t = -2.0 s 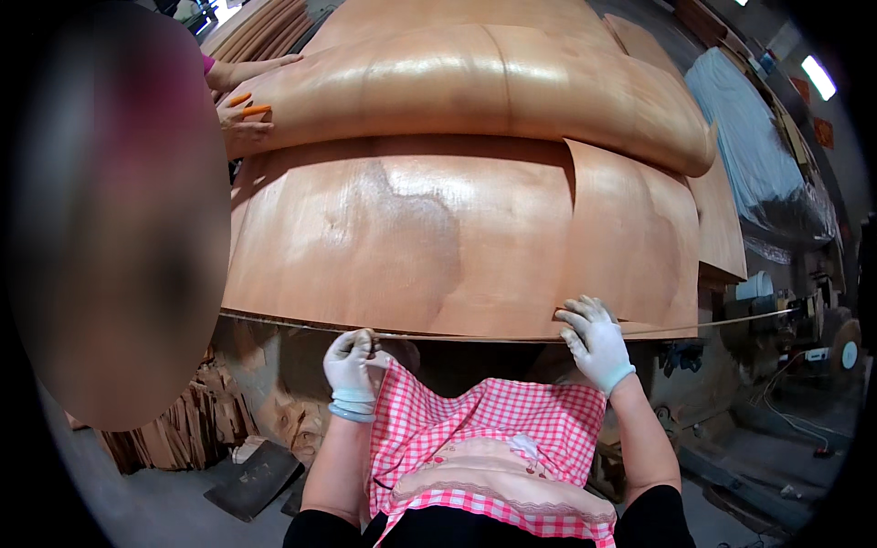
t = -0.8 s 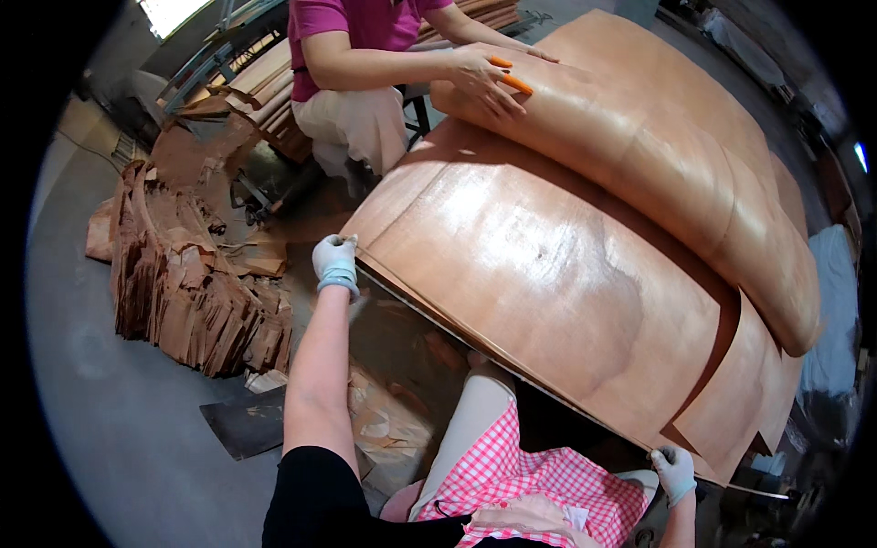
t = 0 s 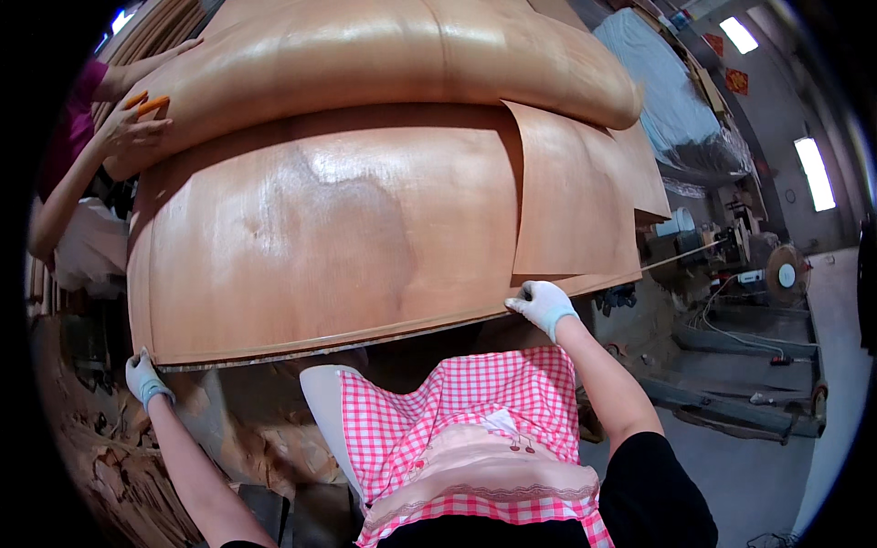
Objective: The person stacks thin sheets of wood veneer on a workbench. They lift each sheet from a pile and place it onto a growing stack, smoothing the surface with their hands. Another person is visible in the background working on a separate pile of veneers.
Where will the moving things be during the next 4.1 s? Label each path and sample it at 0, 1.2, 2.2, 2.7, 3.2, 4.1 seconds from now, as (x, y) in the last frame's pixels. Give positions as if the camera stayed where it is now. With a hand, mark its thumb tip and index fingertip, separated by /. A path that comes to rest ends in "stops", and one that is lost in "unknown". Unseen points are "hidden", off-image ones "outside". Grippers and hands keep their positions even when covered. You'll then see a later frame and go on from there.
long narrow brown paper tape: (411, 329) (567, 285) (677, 288) (679, 281) (686, 301) (672, 312)
left hand: (141, 347)/(140, 356) (437, 305)/(415, 256) (433, 310)/(413, 261) (497, 331)/(501, 304) (514, 371)/(511, 346) (506, 373)/(505, 369)
right hand: (509, 303)/(523, 302) (598, 280)/(594, 278) (632, 285)/(634, 289) (575, 326)/(574, 325) (549, 361)/(549, 356) (526, 372)/(523, 334)

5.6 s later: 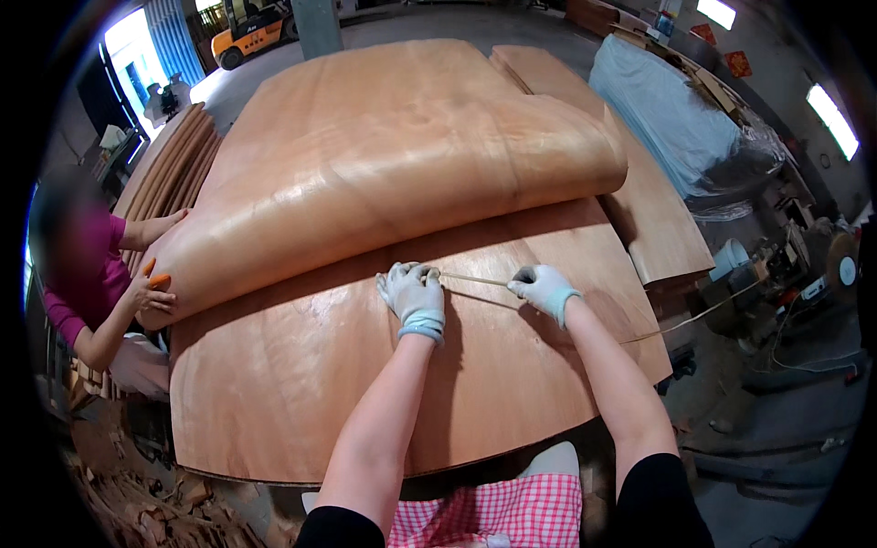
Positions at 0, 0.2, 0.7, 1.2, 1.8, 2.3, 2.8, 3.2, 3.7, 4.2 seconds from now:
long narrow brown paper tape: (500, 284) (503, 272) (502, 276) (568, 307) (588, 357) (618, 355) (618, 386) (624, 397) (445, 442) (323, 474)
left hand: (437, 272)/(433, 275) (441, 263)/(438, 265) (474, 291)/(458, 265) (445, 286)/(435, 265) (460, 348)/(416, 313) (483, 349)/(439, 316) (451, 397)/(464, 394) (460, 421)/(461, 419) (299, 455)/(297, 456) (202, 457)/(203, 462)
right hand: (511, 287)/(517, 290) (511, 274)/(520, 275) (510, 278)/(517, 277) (479, 317)/(481, 317) (506, 355)/(512, 352) (500, 381)/(504, 377) (499, 406)/(505, 404) (493, 429)/(499, 420) (496, 432)/(498, 415) (545, 426)/(549, 426)

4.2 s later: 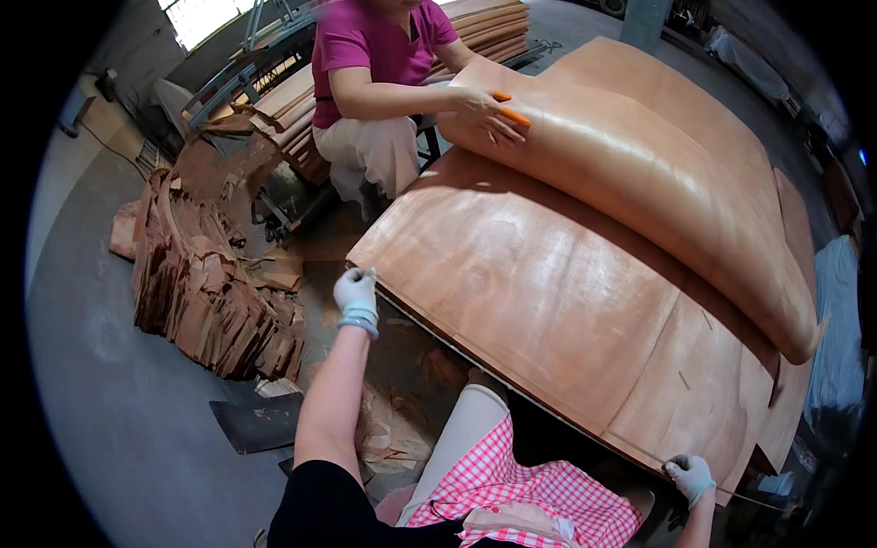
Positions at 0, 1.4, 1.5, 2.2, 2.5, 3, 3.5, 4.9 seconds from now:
long narrow brown paper tape: (514, 379) (624, 450) (625, 450) (678, 478) (762, 517) (743, 512) (729, 526) (528, 385)
left hand: (373, 268)/(369, 274) (563, 361)/(562, 320) (585, 385)/(589, 344) (611, 426)/(631, 385) (612, 427)/(629, 386) (647, 490)/(660, 470) (631, 508)/(634, 499) (368, 260)/(353, 257)
right hand: (669, 466)/(667, 469) (639, 457)/(646, 465) (639, 455)/(646, 463) (716, 497)/(715, 494) (714, 498)/(713, 501) (692, 493)/(689, 492) (634, 508)/(640, 493) (647, 458)/(653, 462)

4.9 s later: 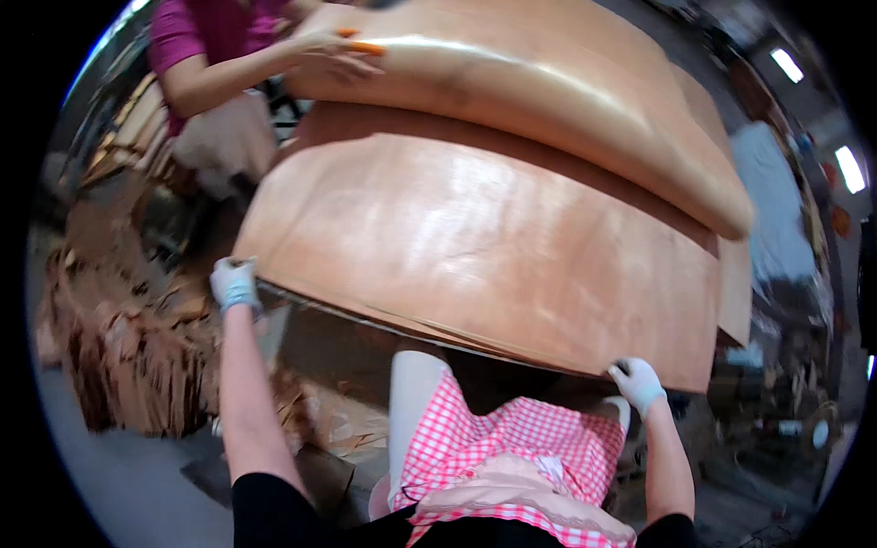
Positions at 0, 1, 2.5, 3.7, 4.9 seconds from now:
long narrow brown paper tape: (452, 336) (650, 378) (727, 421) (756, 382) (717, 346)
left hand: (249, 261)/(234, 264) (564, 356)/(563, 305) (631, 434)/(627, 425) (654, 313)/(658, 280) (690, 287)/(696, 281)
right hand: (607, 370)/(615, 371) (653, 378)/(650, 375) (634, 438)/(634, 423) (734, 390)/(730, 390) (703, 312)/(696, 312)

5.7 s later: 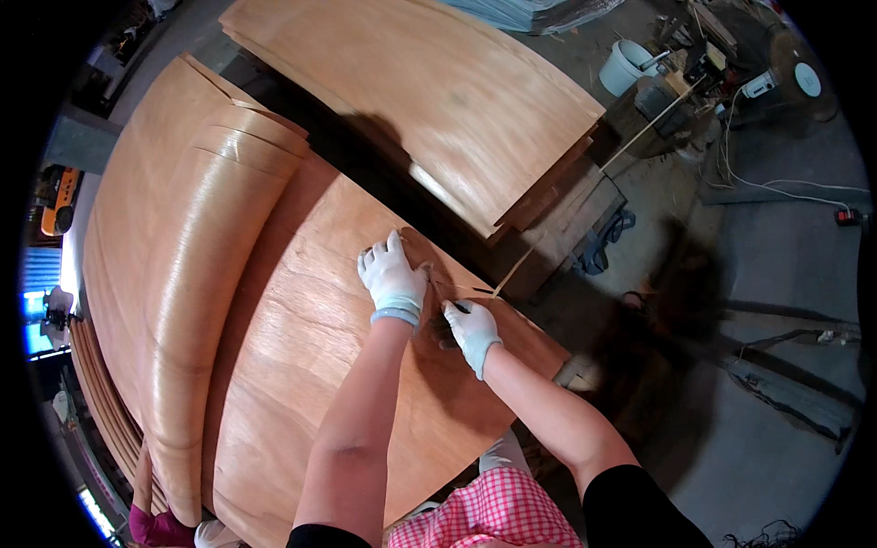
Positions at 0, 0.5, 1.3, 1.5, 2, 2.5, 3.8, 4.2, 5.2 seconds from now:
long narrow brown paper tape: (518, 266) (522, 262) (519, 270) (548, 232) (497, 208) (487, 214) (477, 217) (481, 223) (493, 309)
left hand: (423, 265)/(394, 232) (425, 274)/(390, 234) (435, 282)/(401, 242) (430, 286)/(396, 251) (328, 285)/(292, 273) (326, 280)/(289, 271) (316, 343)/(282, 340) (356, 321)/(301, 321) (324, 358)/(315, 348)
right hand: (445, 302)/(439, 315) (439, 306)/(436, 317) (466, 307)/(469, 311) (499, 282)/(501, 287) (364, 265)/(374, 262) (345, 250)/(365, 243) (372, 315)/(381, 313) (370, 307)/(386, 298) (429, 398)/(433, 393)

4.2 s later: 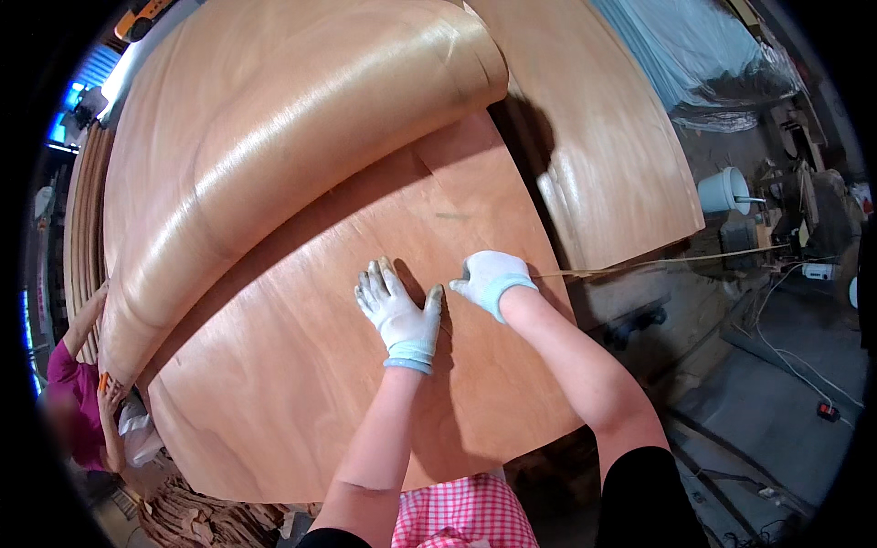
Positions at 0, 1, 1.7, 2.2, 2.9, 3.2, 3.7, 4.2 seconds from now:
long narrow brown paper tape: (603, 270) (595, 353) (530, 487) outside (275, 490) (268, 495) (294, 486) (376, 466)
left hand: (435, 290)/(379, 260) (397, 315)/(385, 297) (410, 476)/(413, 469) (318, 540)/(320, 540) (201, 478)/(206, 480) (194, 475)/(195, 476) (199, 469)/(196, 470) (222, 474)/(203, 472)
right hand: (458, 284)/(474, 283) (489, 404)/(491, 399) (416, 495)/(422, 487) outside/(354, 538) (436, 471)/(444, 464) (402, 485)/(416, 482) (407, 479)/(427, 467) (393, 470)/(413, 457)

